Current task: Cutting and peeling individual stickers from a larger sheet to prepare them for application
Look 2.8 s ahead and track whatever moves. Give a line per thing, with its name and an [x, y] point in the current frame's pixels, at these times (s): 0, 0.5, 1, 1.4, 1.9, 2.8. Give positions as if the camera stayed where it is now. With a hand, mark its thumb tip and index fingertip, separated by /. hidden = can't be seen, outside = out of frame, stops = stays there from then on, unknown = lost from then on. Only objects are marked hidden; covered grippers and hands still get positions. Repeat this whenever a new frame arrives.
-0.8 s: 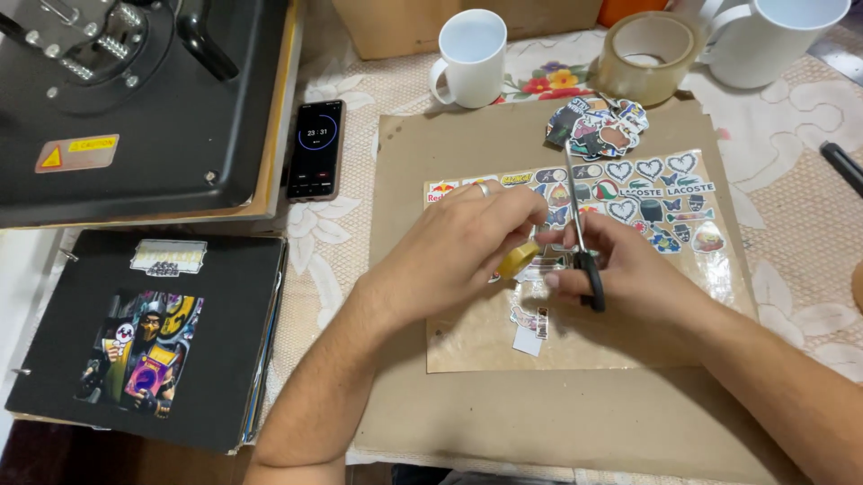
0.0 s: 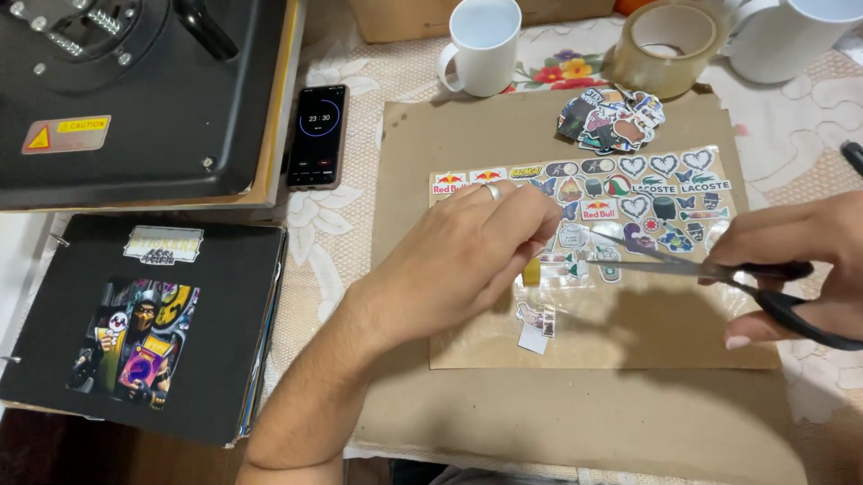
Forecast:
black-handled scissors: [728, 273] [685, 283] [653, 290] stops
small yellow tape roll: [531, 271] [537, 290] [541, 285] [535, 286] [532, 288] [538, 281]
left hand: [506, 251]/[532, 240] [520, 259]/[539, 250] [535, 262]/[551, 254] [532, 242]/[540, 225] [411, 165]/[407, 139] [411, 157]/[408, 116]

